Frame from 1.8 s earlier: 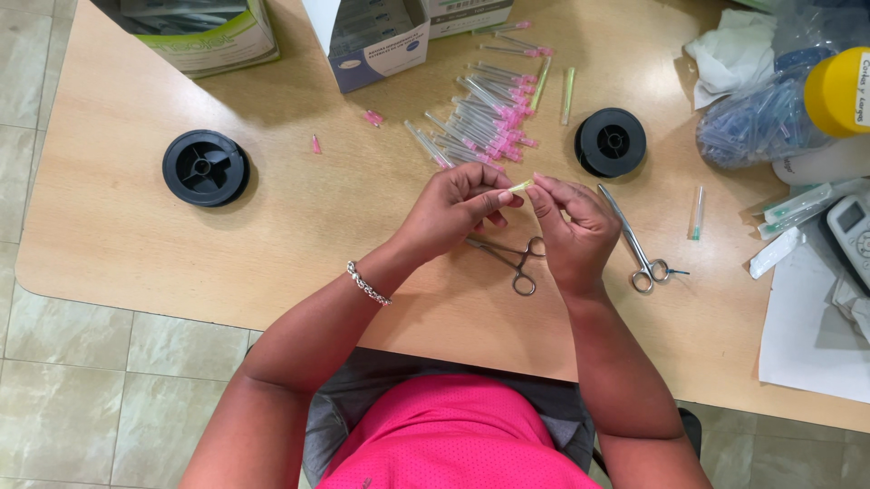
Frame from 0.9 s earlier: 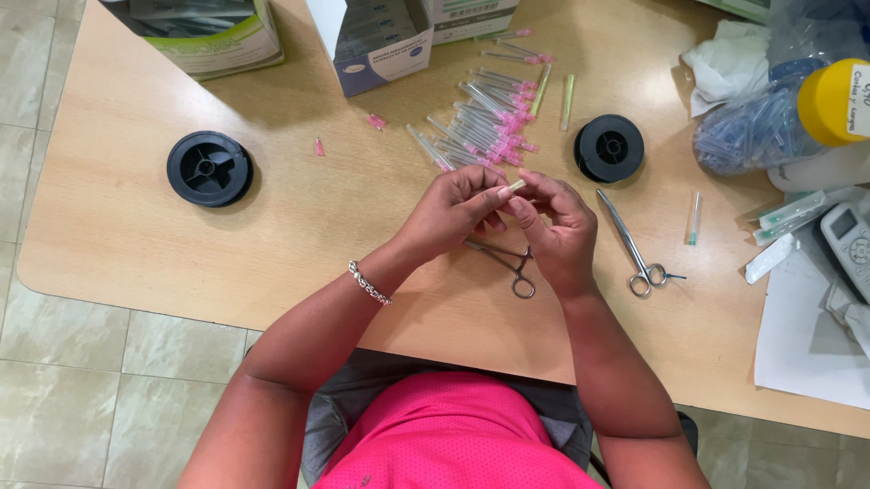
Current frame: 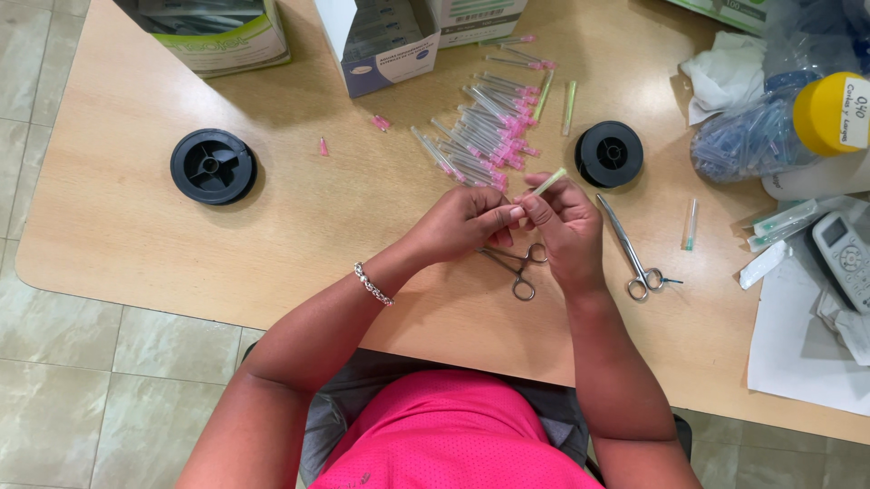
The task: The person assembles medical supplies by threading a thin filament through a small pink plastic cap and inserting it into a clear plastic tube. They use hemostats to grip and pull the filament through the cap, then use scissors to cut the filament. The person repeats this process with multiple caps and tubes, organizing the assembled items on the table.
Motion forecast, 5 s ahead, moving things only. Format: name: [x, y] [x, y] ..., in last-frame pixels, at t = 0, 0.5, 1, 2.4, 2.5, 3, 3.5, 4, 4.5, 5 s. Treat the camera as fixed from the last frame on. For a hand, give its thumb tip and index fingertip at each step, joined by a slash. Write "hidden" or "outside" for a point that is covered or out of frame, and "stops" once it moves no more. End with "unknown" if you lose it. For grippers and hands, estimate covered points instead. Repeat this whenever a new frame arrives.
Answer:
clear tube with yellow filament: [545, 185] [567, 124] [555, 100] stops
black Nitanyl filament spool: [609, 153] [609, 153] [609, 153] [609, 153] [609, 153] [609, 153] [609, 153] [609, 153] [622, 137] [543, 173]
needle with pink hub: hidden hidden hidden [506, 197] [547, 177] [494, 223] [491, 215] [494, 203] stops
clear empty needle tube: hidden hidden hidden [482, 190] [469, 176] [457, 188] hidden hidden hidden [418, 180]
left hand: [521, 210]/[517, 228] [424, 109]/[433, 129] [432, 154]/[431, 155] [481, 202]/[502, 199] [470, 178]/[486, 178] [460, 199]/[460, 194] [452, 200]/[451, 181] [455, 199]/[450, 188] [491, 184]/[491, 156] [514, 195]/[506, 143]
right hand: [529, 197]/[531, 179] [548, 146]/[566, 149] [486, 199]/[489, 195] [519, 192]/[521, 210] [572, 171]/[561, 194] [505, 213]/[502, 223] [503, 213]/[509, 206] [555, 172]/[580, 161] [635, 150]/[648, 125] [596, 174]/[538, 156]

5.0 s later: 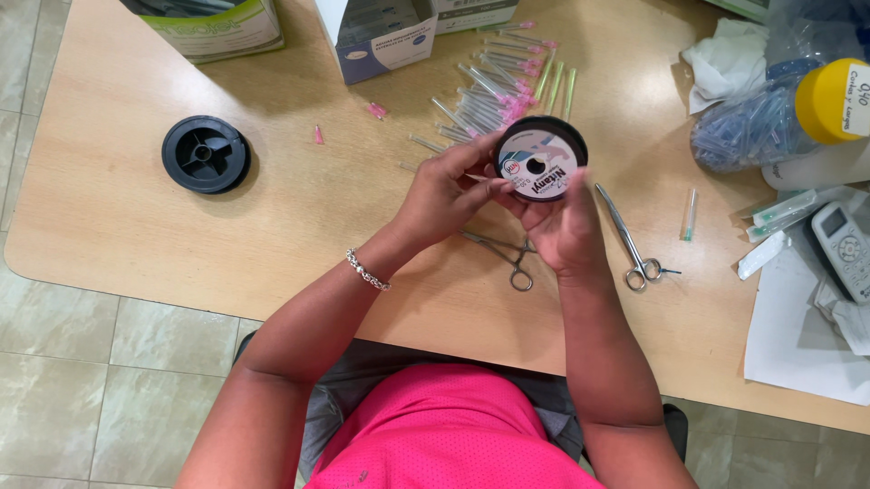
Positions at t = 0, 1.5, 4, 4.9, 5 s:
black Nitanyl filament spool: [540, 160] [570, 186] [587, 279] [571, 196] [581, 183]
left hand: [510, 184]/[503, 130] [456, 131]/[461, 134] [136, 48]/[168, 63] [537, 183]/[535, 181] [530, 180]/[530, 179]
right hand: [593, 162]/[535, 143] [600, 175]/[603, 143] [568, 244]/[558, 242] [581, 203]/[597, 159] [588, 183]/[612, 147]

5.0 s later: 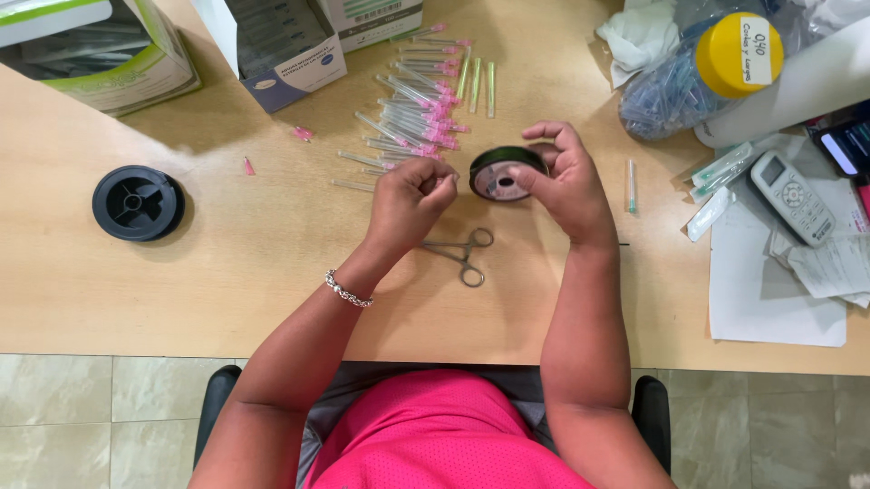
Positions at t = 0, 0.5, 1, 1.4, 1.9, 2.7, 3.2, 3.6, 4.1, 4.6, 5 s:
steel scissors: [571, 252] [571, 252] [571, 252] [569, 223] [600, 224] [465, 215] [485, 232] [589, 208] [550, 203] stops
left hand: [455, 181]/[455, 179] [450, 166]/[453, 165] [452, 162]/[455, 162] [449, 162]/[453, 160] [449, 162]/[453, 161] [452, 171]/[455, 171] [444, 163]/[449, 163] [405, 141]/[410, 136] [418, 159]/[423, 154] [397, 148]/[405, 145] [427, 202]/[426, 193]
right hand: [509, 175]/[526, 136] [508, 146]/[518, 133] [541, 138]/[554, 128] [592, 260]/[593, 238] [601, 255]/[616, 250] [464, 249]/[475, 253] [480, 280]/[497, 261] [578, 256]/[623, 227] [525, 218]/[543, 188] [449, 174]/[454, 168] [468, 149]/[471, 143]

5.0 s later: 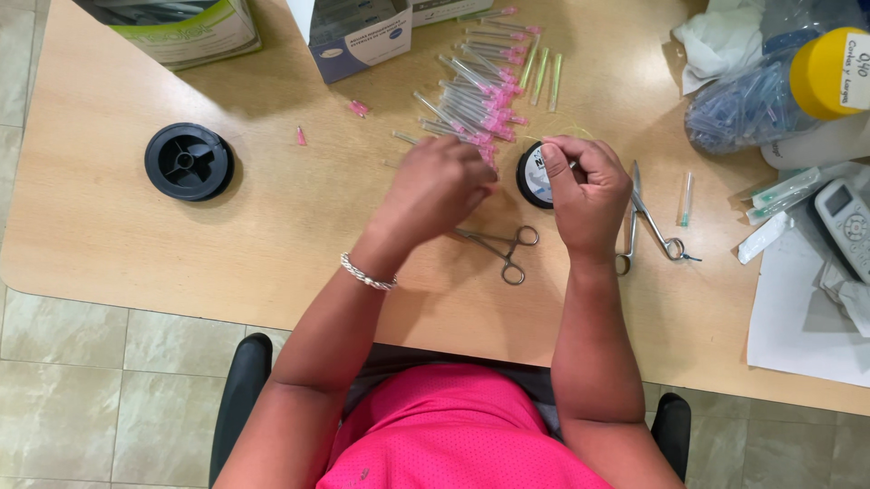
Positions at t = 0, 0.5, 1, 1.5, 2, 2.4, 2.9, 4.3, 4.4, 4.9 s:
needle with pink hub: hidden hidden [476, 133] [467, 128] [467, 129] [468, 129] [452, 123] [484, 155] [487, 154] [521, 187]
left hand: [487, 194]/[488, 184] [503, 186]/[492, 180] [477, 135]/[480, 112] [463, 123]/[465, 104] [460, 121]/[463, 103] [462, 122]/[463, 104] [446, 113]/[447, 96] [467, 126]/[454, 95] [474, 131]/[469, 104] [520, 192]/[530, 176]
right hand: [545, 144]/[548, 138] [555, 146]/[562, 142] [531, 156]/[538, 151] [503, 177]/[513, 169] [507, 176]/[516, 173] [502, 174]/[510, 168] [499, 175]/[525, 142] [487, 180]/[532, 150] [499, 178]/[531, 147] [657, 134]/[640, 140]

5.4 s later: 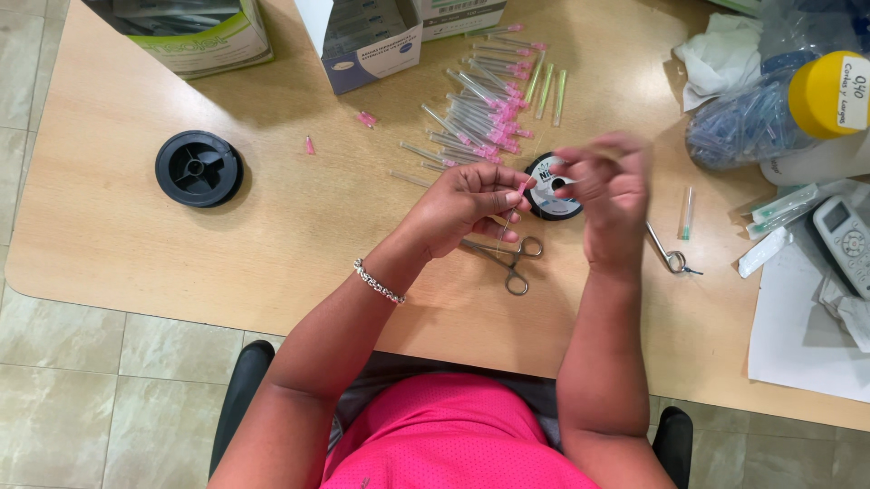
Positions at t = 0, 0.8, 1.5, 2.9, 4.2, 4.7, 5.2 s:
needle with pink hub: [521, 194] [516, 192] [515, 193] [518, 198] [463, 135] [447, 119] [453, 114]
left hand: [520, 199]/[529, 183] [516, 196]/[527, 179] [515, 196]/[527, 182] [519, 201]/[530, 186] [457, 129]/[463, 110] [439, 119]/[439, 102] [441, 118]/[440, 107]
right hand: [577, 163]/[587, 148] [748, 162]/[734, 164] [533, 172]/[536, 167] [547, 164]/[544, 165] [522, 204]/[524, 172] [523, 289]/[523, 254] [522, 300]/[522, 265]

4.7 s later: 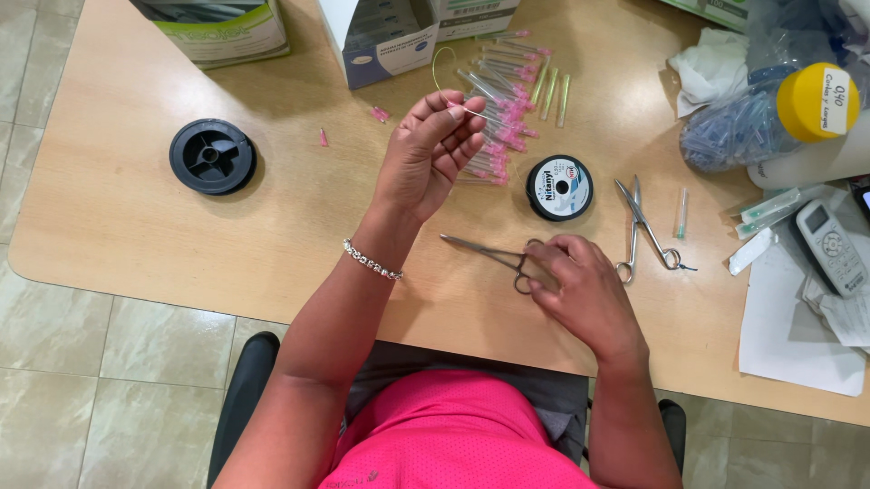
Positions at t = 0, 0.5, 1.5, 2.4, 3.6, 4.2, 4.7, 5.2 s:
steel hemostat clamp: [500, 255] [501, 262] [508, 178] stops
needle with pink hub: [465, 110] [471, 106] [511, 124] stops
left hand: [459, 110]/[458, 95] [460, 109]/[458, 99] [496, 124]/[494, 116] [497, 130]/[501, 125] stops
right hand: [530, 279]/[530, 246] [528, 291]/[528, 258] [478, 218]/[492, 215] [481, 220]/[497, 222] stops

